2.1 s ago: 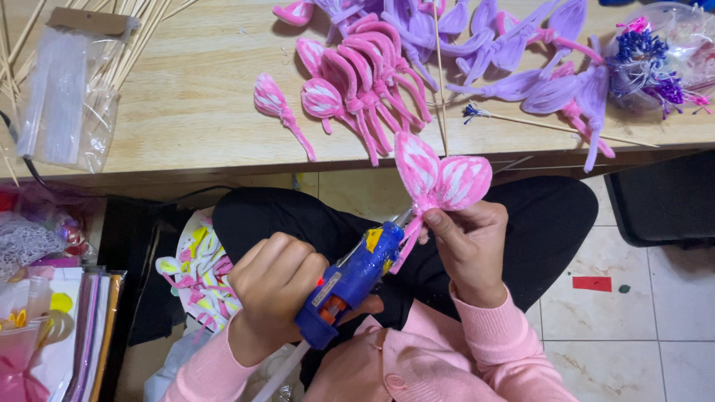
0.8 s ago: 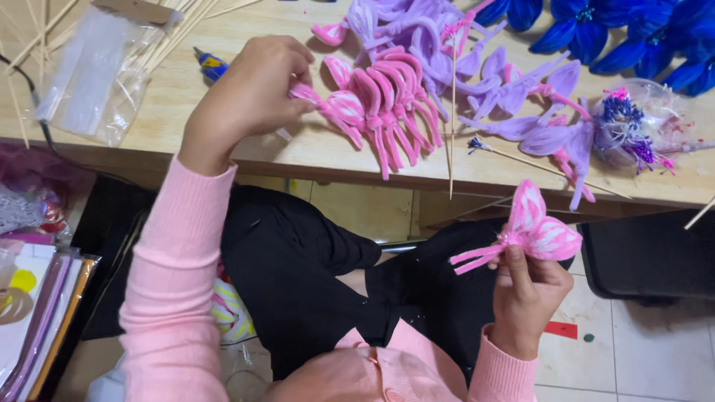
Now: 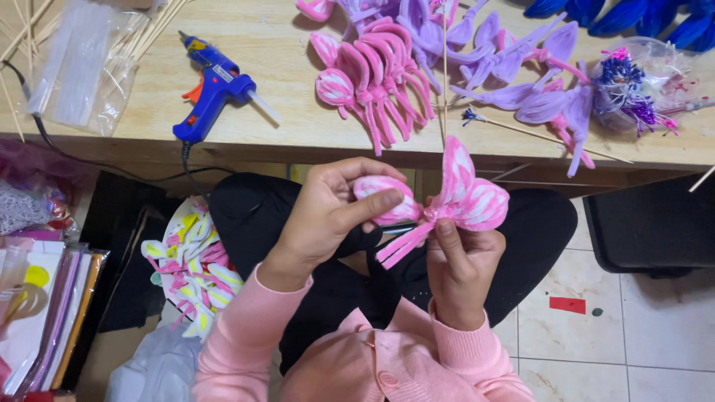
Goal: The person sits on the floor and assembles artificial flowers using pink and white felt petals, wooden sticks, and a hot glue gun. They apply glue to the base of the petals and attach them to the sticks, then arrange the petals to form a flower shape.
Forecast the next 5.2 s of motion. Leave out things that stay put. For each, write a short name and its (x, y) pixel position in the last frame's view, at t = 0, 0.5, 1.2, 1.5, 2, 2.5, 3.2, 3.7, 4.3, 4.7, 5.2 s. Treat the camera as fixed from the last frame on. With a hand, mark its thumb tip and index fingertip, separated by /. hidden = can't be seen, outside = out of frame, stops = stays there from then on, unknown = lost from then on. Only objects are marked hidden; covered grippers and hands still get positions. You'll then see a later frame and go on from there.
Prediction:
pink and white two-petal flower: (464, 200) (474, 194) (449, 208) (444, 207) (445, 208) (443, 212) (441, 217) (436, 207) (437, 213) (438, 210) (430, 214)
single pink and white petal: (387, 200) (361, 183) (382, 200) (382, 198) (392, 202) (385, 208) (380, 210) (377, 203) (380, 210) (382, 206) (374, 222)
left hand: (401, 194)/(402, 176) (382, 196)/(372, 183) (396, 206)/(389, 208) (396, 202)/(391, 198) (407, 211)/(400, 218) (397, 224)/(389, 228) (395, 218)/(398, 219) (396, 217)/(396, 221) (395, 220)/(392, 219) (396, 217)/(390, 207) (400, 224)/(393, 218)
right hand: (446, 220)/(435, 212) (449, 214)/(443, 217) (419, 219)/(424, 230) (416, 219)/(419, 231) (417, 221)/(435, 255) (407, 223)/(422, 230) (412, 225)/(431, 239) (408, 210)/(432, 230) (404, 222)/(430, 230) (401, 218)/(423, 228) (403, 219)/(417, 224)

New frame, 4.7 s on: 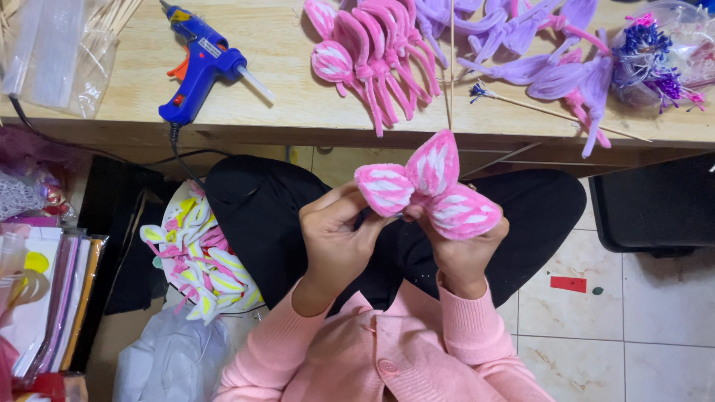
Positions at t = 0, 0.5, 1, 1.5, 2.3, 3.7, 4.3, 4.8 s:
pink and white two-petal flower: (445, 192) (437, 196) (443, 207) (436, 202) (448, 220) (441, 218) (435, 212) (436, 209)
single pink and white petal: (387, 189) (378, 206) (385, 228) (377, 197) (387, 222) (388, 222) (384, 213) (386, 210)
left hand: (401, 200)/(394, 190) (405, 208)/(398, 202) (398, 212)/(399, 205) (387, 221)/(381, 214) (404, 229)/(393, 219) (396, 211)/(397, 205) (388, 206)/(392, 185) (377, 198)/(382, 186)
right hand: (405, 201)/(429, 211) (408, 202)/(423, 207) (411, 211)/(426, 206) (405, 226)/(416, 226) (412, 233)/(436, 238) (413, 213)/(425, 224) (403, 210)/(417, 221) (406, 212)/(420, 221)

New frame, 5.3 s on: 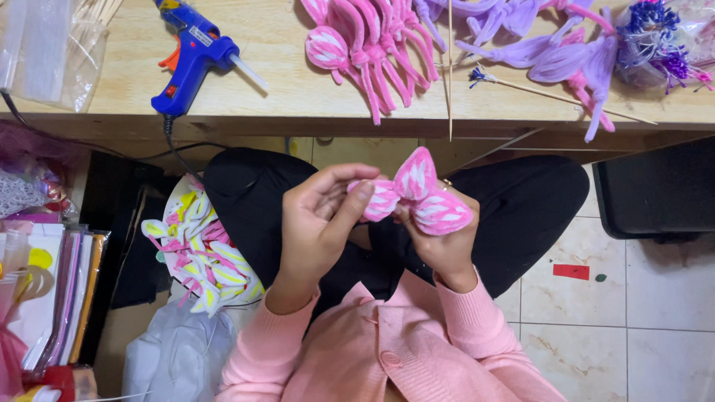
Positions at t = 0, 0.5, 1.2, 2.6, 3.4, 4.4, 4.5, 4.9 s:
pink and white two-petal flower: (427, 197) (413, 214) (427, 190) (441, 210) (440, 203) (439, 211) (442, 222) (445, 230)
single pink and white petal: (377, 199) (364, 227) (378, 194) (381, 218) (382, 219) (380, 211) (390, 198) (396, 215)
left hand: (374, 186)/(378, 171) (400, 175)/(398, 184) (356, 142)/(377, 143) (397, 223)/(388, 216) (391, 216)/(383, 220) (390, 226)/(386, 217) (391, 228)/(387, 219) (397, 232)/(392, 227)
right hand: (398, 201)/(412, 207) (385, 216)/(396, 221) (393, 202)/(413, 208) (415, 217)/(430, 233) (413, 214)/(427, 219) (392, 244)/(429, 219) (401, 248)/(430, 223) (422, 245)/(433, 248)

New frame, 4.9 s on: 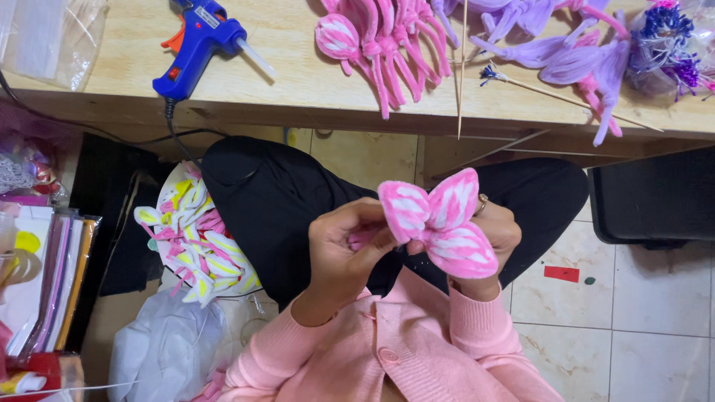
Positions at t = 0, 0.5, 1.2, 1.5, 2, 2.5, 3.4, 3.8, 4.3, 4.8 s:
pink and white two-petal flower: (452, 228) (454, 233) (465, 222) (447, 228) (445, 206) (441, 200) (445, 207) stops
single pink and white petal: (406, 210) (407, 212) (439, 186) (415, 193) (405, 187) (397, 185) (401, 192) (397, 193) (391, 187) (393, 187)
left hand: (406, 227)/(401, 222) (409, 224)/(404, 225) (391, 213)/(391, 178) (415, 198)/(416, 170) (406, 189)/(403, 165) (394, 174)/(394, 165) (399, 183)/(397, 175) (405, 192)/(397, 180) (402, 181)/(396, 171) (401, 177)/(401, 162)
right hand: (429, 242)/(439, 245) (423, 233)/(437, 239) (411, 205)/(422, 208) (400, 206)/(409, 209) (394, 198)/(401, 201) (387, 194)/(394, 199) (389, 201)/(393, 202) (387, 204)/(395, 206) (382, 210)/(397, 209) (386, 209)/(396, 221)

